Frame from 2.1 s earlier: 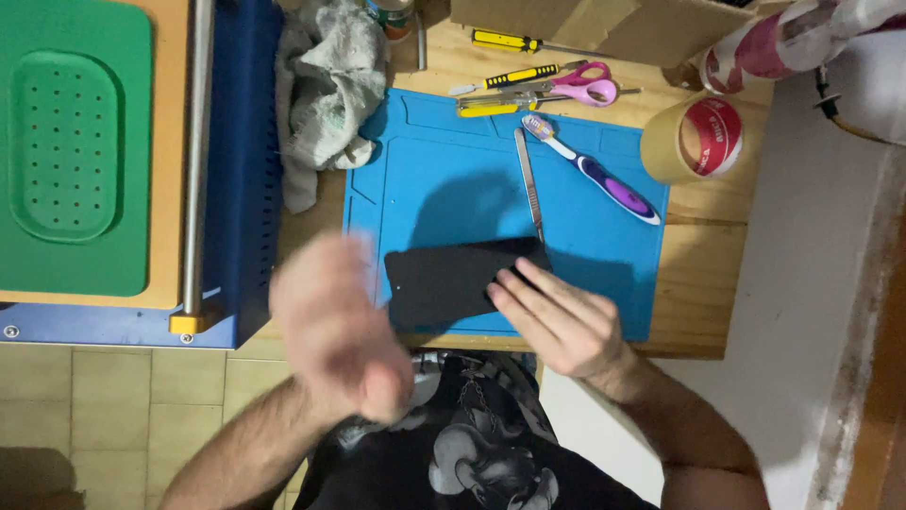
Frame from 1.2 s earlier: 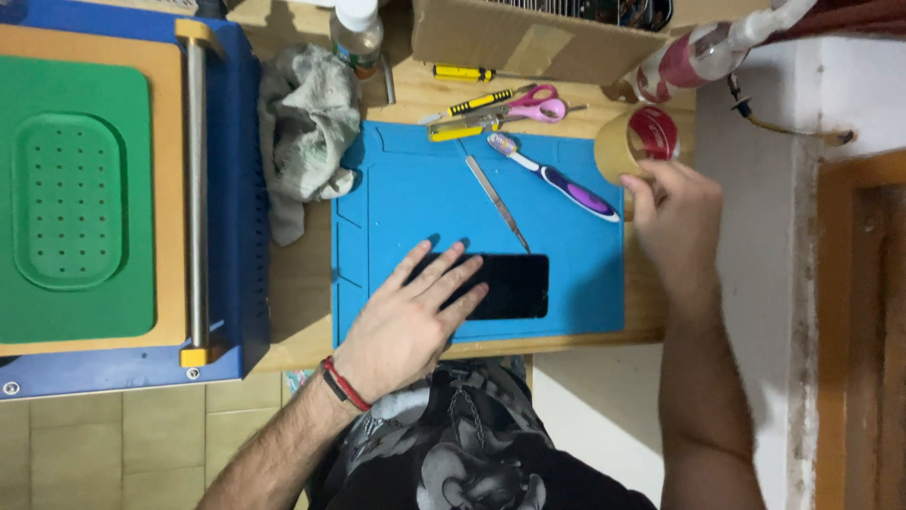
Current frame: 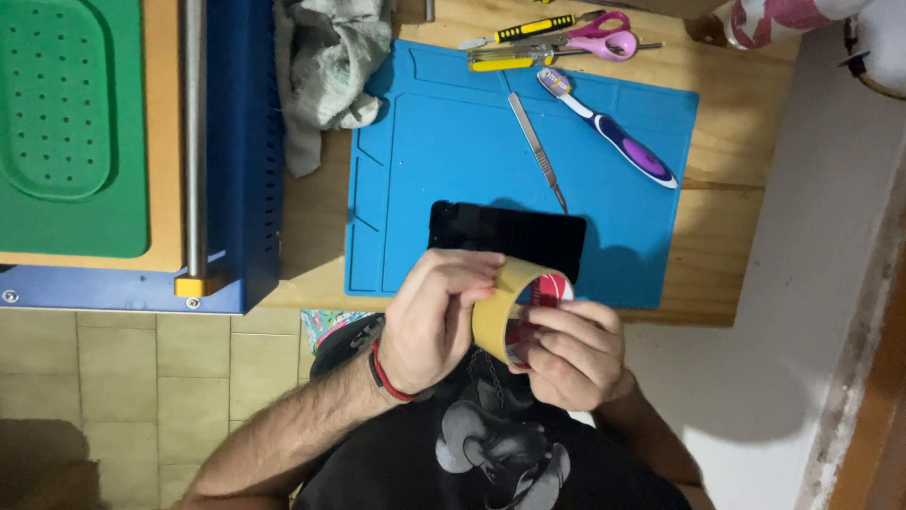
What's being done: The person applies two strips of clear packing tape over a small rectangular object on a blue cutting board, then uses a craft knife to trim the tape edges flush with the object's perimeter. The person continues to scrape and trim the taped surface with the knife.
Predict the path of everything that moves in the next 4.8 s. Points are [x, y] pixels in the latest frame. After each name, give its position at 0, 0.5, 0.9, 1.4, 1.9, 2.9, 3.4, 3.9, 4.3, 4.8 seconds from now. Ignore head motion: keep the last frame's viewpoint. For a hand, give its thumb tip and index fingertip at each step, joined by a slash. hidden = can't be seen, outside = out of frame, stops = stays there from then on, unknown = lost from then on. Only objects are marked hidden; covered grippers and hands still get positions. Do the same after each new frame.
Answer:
roll of yellowish packing tape: [521, 312] [552, 293] [610, 293] [672, 314] [700, 301] [669, 280] [661, 283] [654, 282] [652, 281] [644, 281]
left hand: [476, 285]/[487, 282] [427, 314]/[447, 316] [405, 255]/[412, 265] [429, 258]/[425, 250] [407, 243]/[399, 248] [406, 248]/[401, 255] [412, 251]/[404, 260] [413, 254]/[408, 261] stops
right hand: [511, 359]/[525, 352] [522, 330]/[578, 348] [558, 319]/[633, 347] [678, 355]/[703, 324] [665, 342]/[704, 270] [650, 323]/[648, 256] [643, 320]/[642, 263] [638, 319]/[637, 259] [635, 315]/[632, 255] [627, 318]/[624, 255]

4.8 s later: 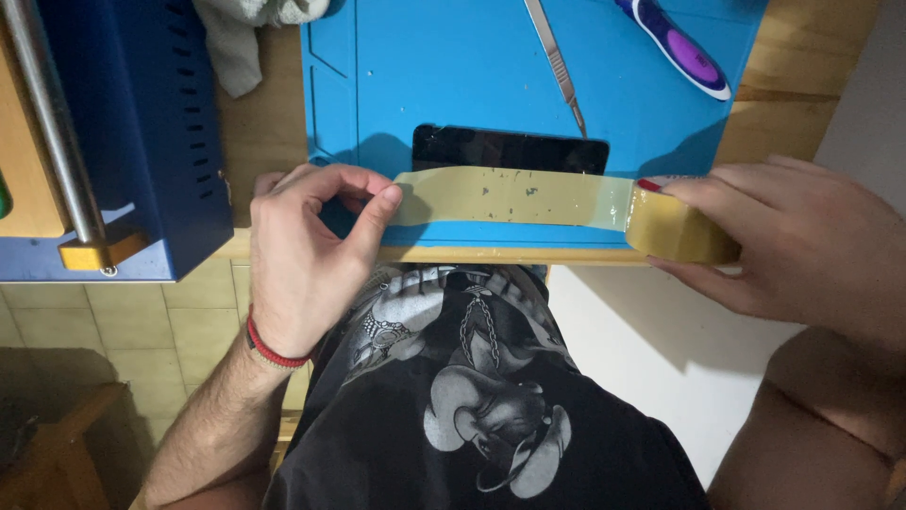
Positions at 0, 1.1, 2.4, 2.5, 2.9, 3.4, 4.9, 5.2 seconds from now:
roll of yellowish packing tape: [682, 221] [684, 221] [684, 221] [684, 221] [684, 221] [684, 221] [684, 221] [722, 218]
metal craft knife: [556, 60] [556, 60] [556, 60] [556, 60] [556, 60] [550, 76] [613, 81] [613, 81]
left hand: [398, 189]/[393, 200] [446, 248]/[401, 200] [503, 308]/[471, 178] [507, 305]/[497, 191] [515, 307]/[532, 220] [590, 349]/[635, 232] [611, 332]/[690, 236] [646, 330]/[670, 213]
right hand: [655, 264]/[659, 187] [609, 344]/[728, 196] [490, 315]/[544, 211] [532, 321]/[552, 272] [535, 82]/[572, 70] [566, 80]/[574, 87] [706, 68]/[703, 109] [747, 269]/[743, 242]

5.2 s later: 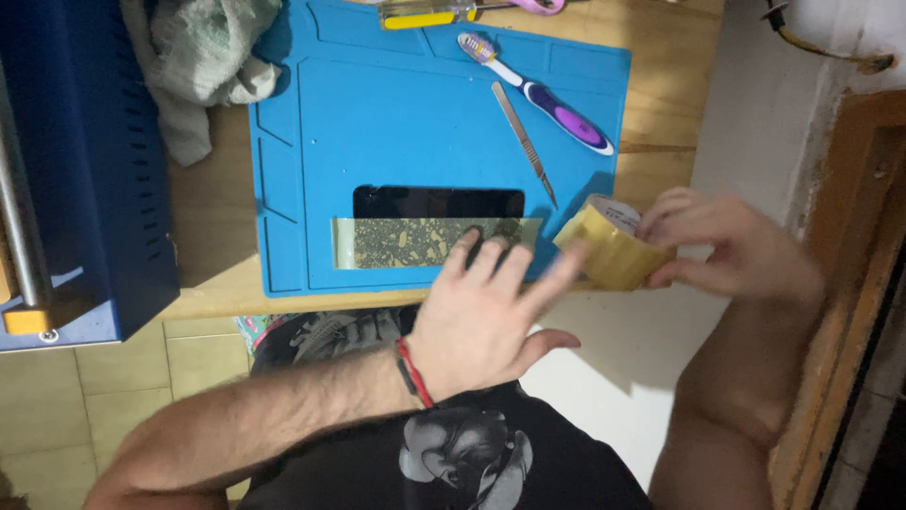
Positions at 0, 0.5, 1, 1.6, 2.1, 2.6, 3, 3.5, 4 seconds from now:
roll of yellowish packing tape: [613, 244] [541, 284] [535, 283] [616, 269] [682, 265] [670, 250] [660, 238] [643, 217] [623, 221]
left hand: [579, 347]/[581, 244] [521, 264]/[522, 255] [466, 290]/[488, 293] [326, 191]/[338, 199] [341, 231]/[290, 189] [333, 222]/[326, 220] [332, 225]/[325, 219] [317, 226]/[309, 232] [338, 216]/[328, 219]
right hand: [650, 287]/[644, 265] [531, 321]/[553, 322] [538, 323]/[580, 324] [581, 310]/[629, 299] [678, 309]/[713, 285] unknown

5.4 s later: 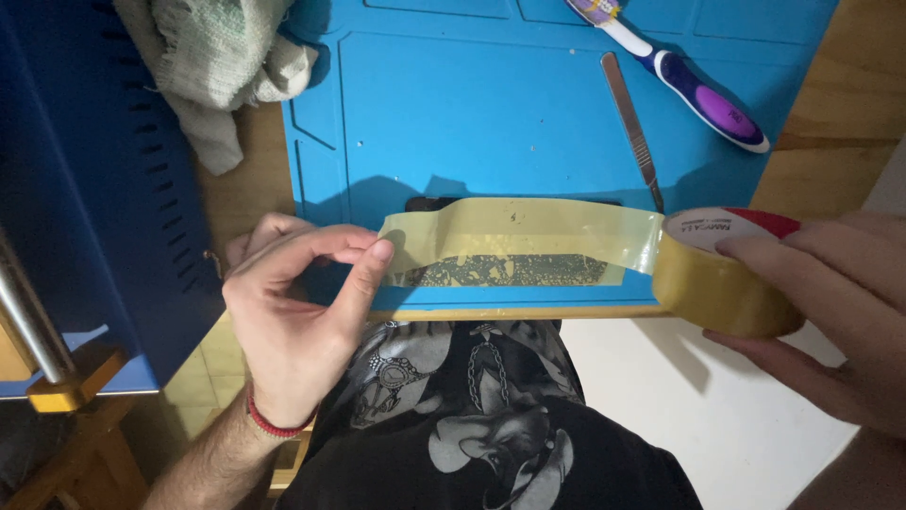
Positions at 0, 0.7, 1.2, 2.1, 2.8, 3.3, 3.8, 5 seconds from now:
roll of yellowish packing tape: [729, 271] [722, 258] [733, 246] stops
metal craft knife: [634, 132] [634, 132] [634, 132] [634, 132] [634, 132] [634, 132] [634, 132] [619, 119]
left hand: [386, 240]/[378, 245] [379, 250]/[371, 246] [375, 251]/[335, 218] [499, 368]/[426, 213] [472, 342]/[414, 213] [485, 354]/[412, 208] [489, 351]/[414, 213] [646, 379]/[692, 255]
right hand: [719, 339]/[729, 244] [694, 319]/[717, 227] [689, 362]/[728, 205] [473, 361]/[539, 210] [421, 371]/[466, 212] [440, 336]/[474, 218] [450, 327]/[452, 209] [622, 149]/[641, 150]

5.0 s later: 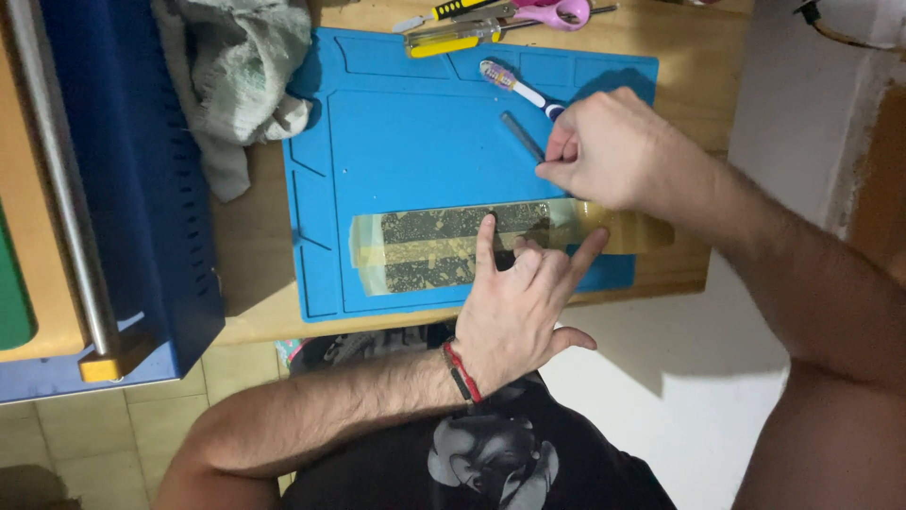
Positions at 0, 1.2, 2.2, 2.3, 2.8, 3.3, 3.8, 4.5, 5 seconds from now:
roll of yellowish packing tape: [627, 227] [627, 227] [627, 227] [627, 227] [667, 234] [701, 100] [738, 85] stops
metal craft knife: [535, 150] [594, 98] [610, 96] [595, 93] [579, 69] [579, 69] [583, 76] [663, 143] [688, 256]
left hand: [594, 351]/[602, 234] [600, 348]/[618, 237] [607, 347]/[643, 250] [608, 341]/[649, 252] [604, 340]/[644, 256] [557, 293]/[546, 241] [555, 296]/[541, 249] [602, 233]/[599, 235] [463, 120]/[451, 141]
right hand: [541, 172]/[556, 172] [586, 111]/[585, 90] [589, 121]/[605, 111] [587, 110]/[604, 90] [698, 272]/[691, 245] [684, 85]/[702, 81] [596, 84]/[607, 85] [628, 175]/[630, 166] [662, 235]/[677, 240]

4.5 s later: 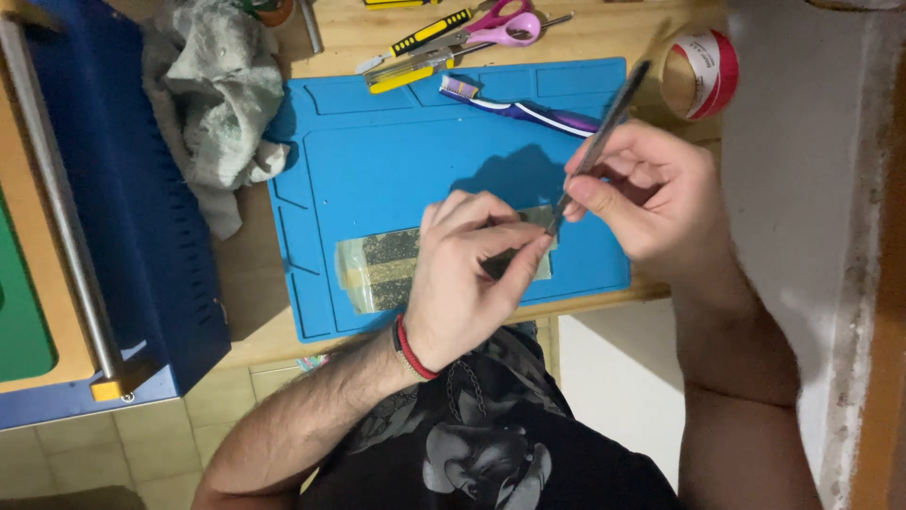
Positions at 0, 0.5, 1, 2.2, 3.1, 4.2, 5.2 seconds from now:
metal craft knife: [596, 147] [649, 255] [551, 279] [556, 337] [558, 229] stops
left hand: [548, 239]/[548, 241] [416, 147]/[407, 168] [520, 277]/[517, 227] [524, 275]/[518, 218] [520, 272]/[512, 236] [512, 266]/[520, 231] [501, 263]/[513, 230]
right hand: [572, 181]/[573, 172] [622, 235]/[640, 238] [548, 280]/[551, 269] [560, 341]/[557, 334] [522, 193]/[525, 212] [553, 274]/[555, 244] [542, 213]/[537, 237]

